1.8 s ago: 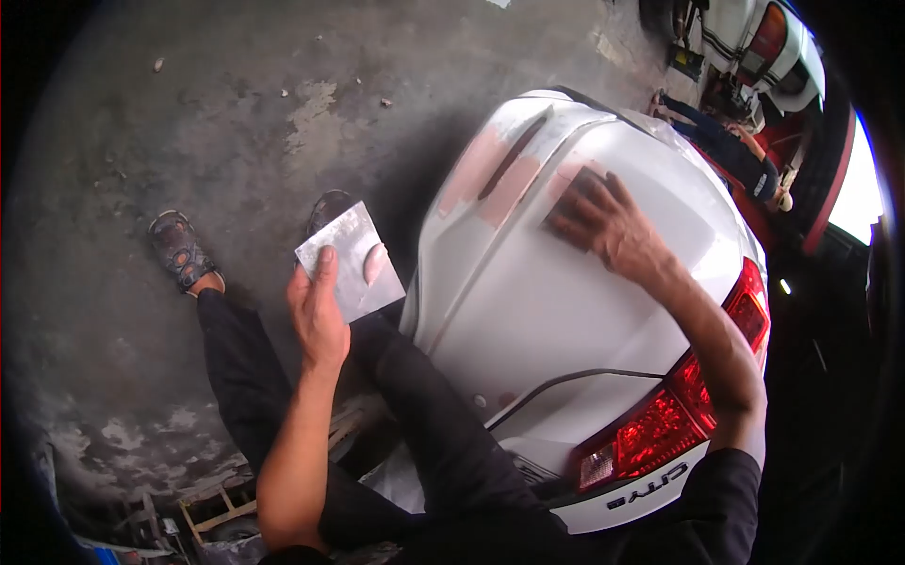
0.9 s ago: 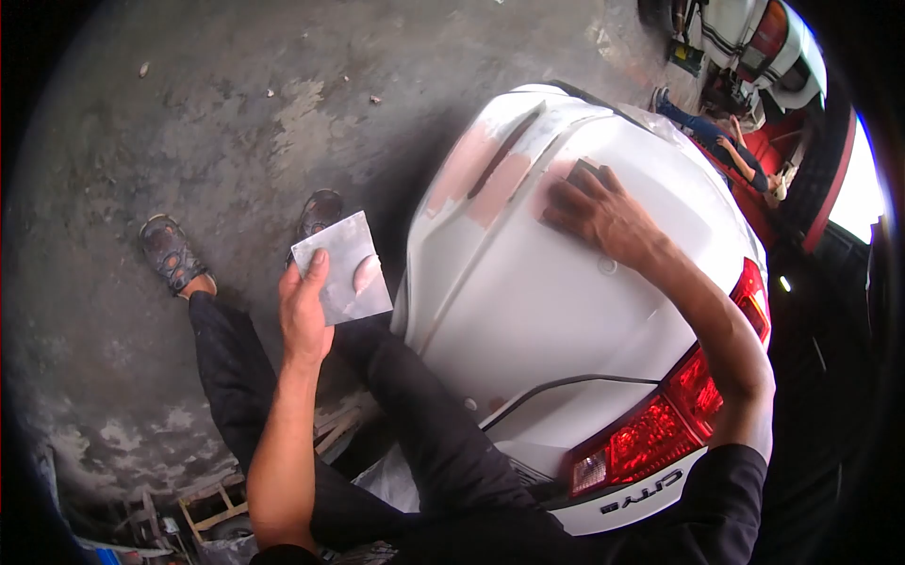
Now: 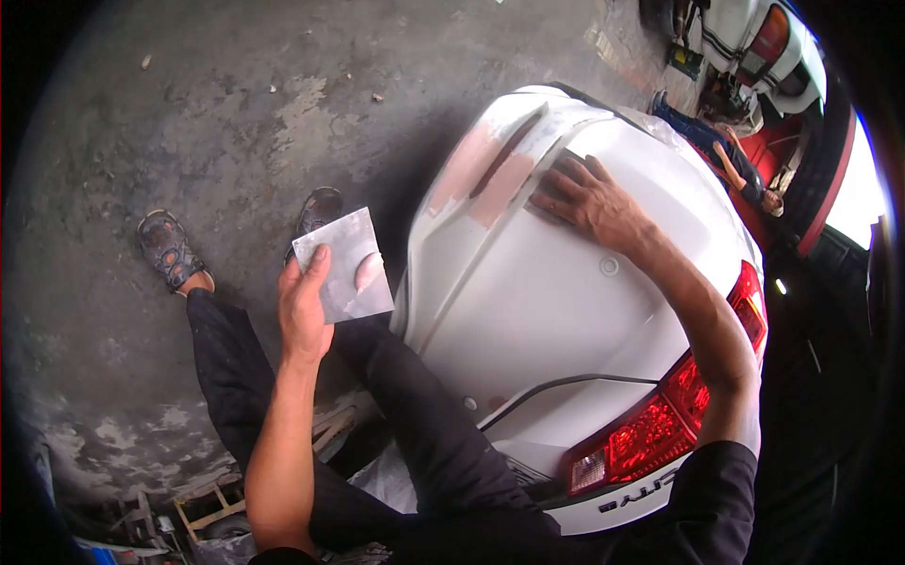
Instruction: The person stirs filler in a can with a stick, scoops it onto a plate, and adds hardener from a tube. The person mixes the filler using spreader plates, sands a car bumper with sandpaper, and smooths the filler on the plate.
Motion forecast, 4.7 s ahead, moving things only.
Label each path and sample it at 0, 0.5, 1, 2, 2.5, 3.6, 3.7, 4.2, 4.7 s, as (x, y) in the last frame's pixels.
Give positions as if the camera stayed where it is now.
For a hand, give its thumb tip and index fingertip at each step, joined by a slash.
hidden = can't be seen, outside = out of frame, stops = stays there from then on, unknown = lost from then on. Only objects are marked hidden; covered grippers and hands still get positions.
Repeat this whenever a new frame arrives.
thin metal spreader plate: (559, 186) (598, 202) (567, 176) (576, 161) (620, 186) (614, 170) (624, 174) (591, 148) (643, 186)
right hand: (564, 210)/(537, 193) (608, 223)/(581, 216) (576, 198)/(545, 181) (587, 179)/(557, 161) (631, 195)/(603, 190) (627, 184)/(596, 173) (642, 189)/(611, 180) (605, 137)/(582, 147) (671, 212)/(637, 184)

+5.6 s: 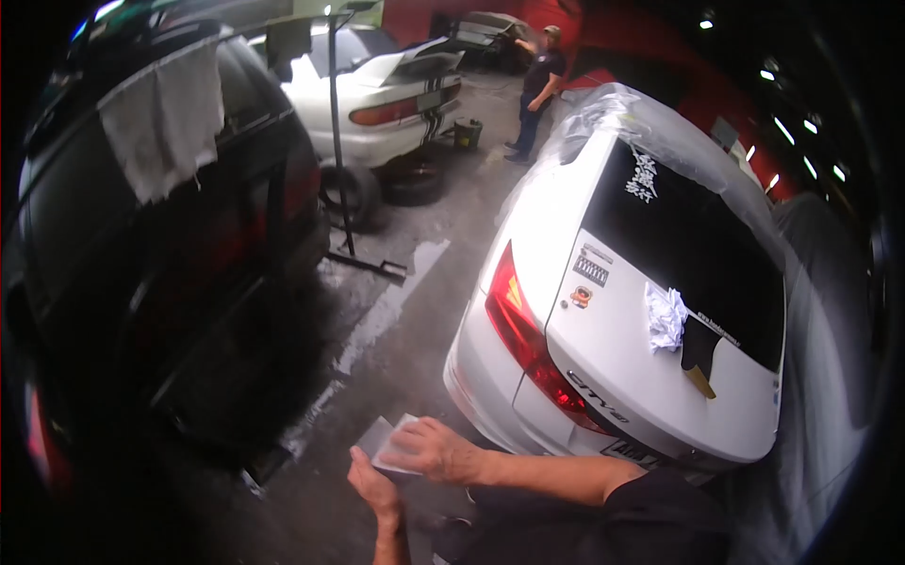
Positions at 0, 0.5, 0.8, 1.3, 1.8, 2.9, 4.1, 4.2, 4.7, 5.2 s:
square metal spreader plate with pink filler: (375, 441) (362, 366) (397, 378) (360, 358) (308, 355) (395, 381) (389, 379) (410, 401) (369, 360) (395, 375)
thin metal spreader plate: (402, 445) (444, 415) (452, 372) (410, 377) (333, 365) (451, 362) (454, 375) (444, 372) (434, 414) (457, 404)
left hand: (351, 444)/(378, 435) (327, 366)/(347, 359) (376, 368)/(393, 360) (335, 338)/(349, 333) (295, 329)/(318, 348) (360, 349)/(378, 376) (358, 356)/(376, 368) (375, 360)/(389, 386) (336, 340)/(347, 373) (370, 348)/(391, 355)
right hand: (417, 460)/(387, 451) (460, 413)/(430, 405) (467, 391)/(443, 378) (428, 386)/(402, 364) (347, 382)/(325, 356) (466, 385)/(449, 356) (468, 395)/(447, 369) (457, 390)/(435, 366) (451, 431)/(423, 407) (479, 415)/(455, 392)

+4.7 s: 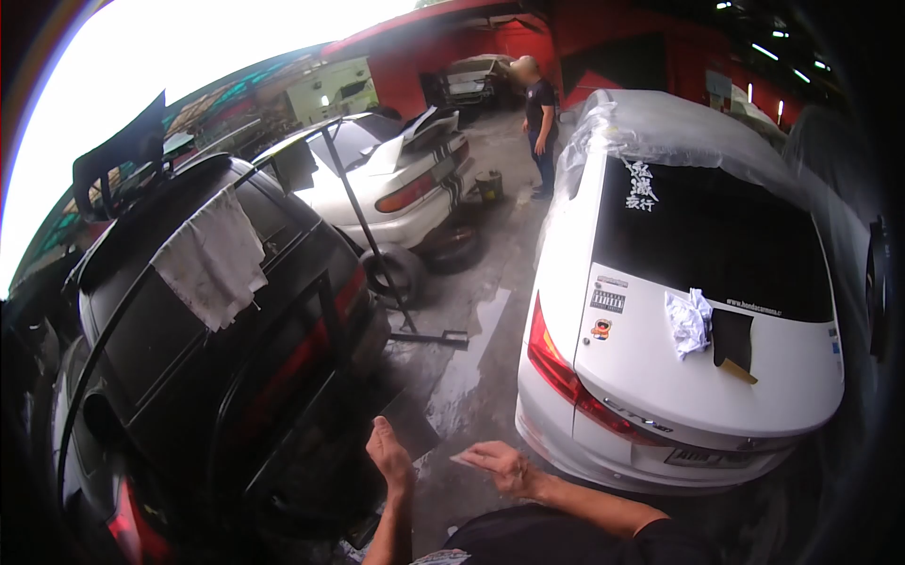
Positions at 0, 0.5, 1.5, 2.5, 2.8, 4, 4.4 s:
square metal spreader plate with pink filler: (410, 427) (428, 435) (449, 443) (415, 432) (452, 449) (450, 448) (446, 460)
thin metal spreader plate: (471, 459) (489, 448) (477, 463) (480, 466) (485, 457) (473, 452) (473, 429)
left hand: (383, 416)/(396, 438) (405, 418)/(423, 421) (437, 435)/(451, 433) (387, 416)/(401, 437) (435, 436)/(448, 432) (431, 437)/(447, 432) (415, 431)/(434, 454)
right hand: (488, 470)/(460, 455) (511, 455)/(485, 439) (486, 473)/(463, 460) (494, 472)/(468, 459) (500, 464)/(474, 448) (485, 464)/(466, 450) (486, 441)/(464, 433)

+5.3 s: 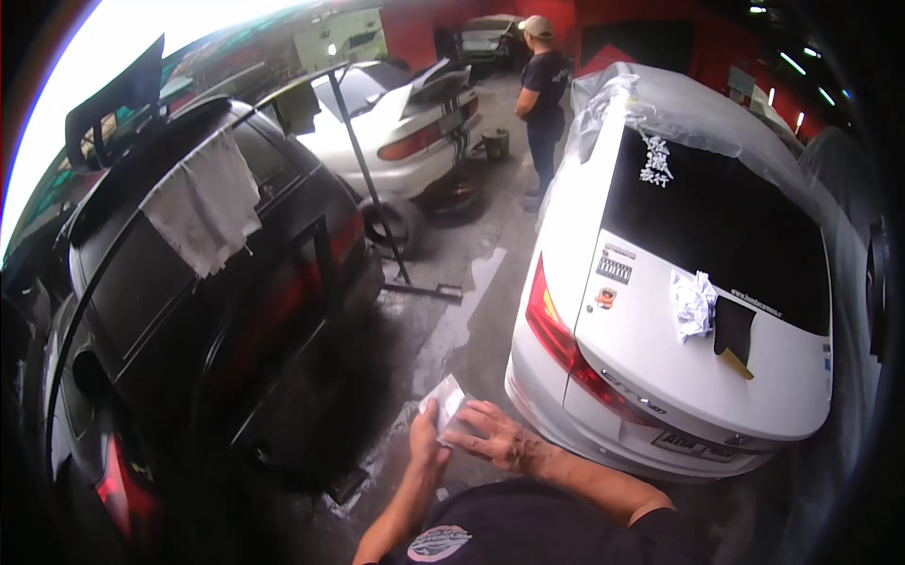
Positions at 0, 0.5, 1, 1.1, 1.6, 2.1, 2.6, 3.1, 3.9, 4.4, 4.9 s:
square metal spreader plate with pink filler: (444, 405) (431, 384) (454, 410) (454, 407) (446, 412) (453, 420) (407, 385) (438, 409) (345, 369) (359, 371) (357, 365)
thin metal spreader plate: (464, 425) (486, 389) (461, 386) (472, 356) (499, 400) (468, 385) (466, 438) (462, 409) (372, 398) (365, 376) (366, 362)
left hand: (424, 392)/(441, 391) (407, 357)/(432, 360) (445, 382)/(461, 386) (436, 386)/(456, 393) (428, 389)/(445, 384) (424, 383)/(441, 403) (381, 380)/(393, 404) (419, 395)/(430, 390) (327, 344)/(337, 365) (348, 355)/(359, 354) (343, 333)/(353, 354)
right hand: (483, 435)/(453, 426) (496, 412)/(474, 391) (470, 391)/(456, 369) (480, 369)/(469, 349) (498, 386)/(497, 377) (478, 401)/(457, 392) (487, 442)/(462, 433) (475, 426)/(449, 409) (382, 412)/(364, 395) (375, 390)/(354, 368) (374, 374)/(359, 357)

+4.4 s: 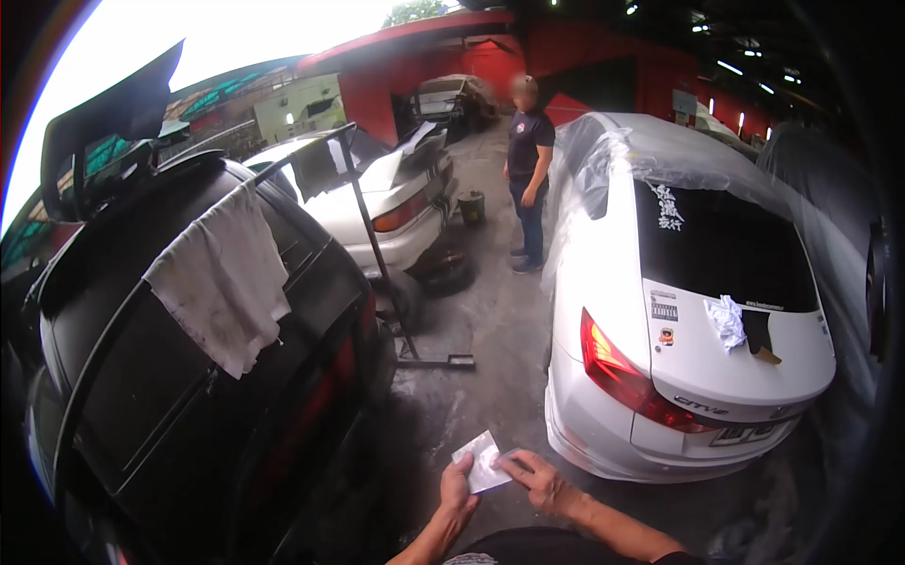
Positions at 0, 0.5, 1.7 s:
square metal spreader plate with pink filler: (482, 462) (490, 456) (499, 451)
thin metal spreader plate: (515, 465) (510, 451) (526, 450)
left hand: (467, 448)/(476, 445) (469, 427)/(477, 446) (482, 429)/(496, 445)
right hand: (525, 476)/(503, 461) (521, 460)/(503, 447) (533, 462)/(517, 448)

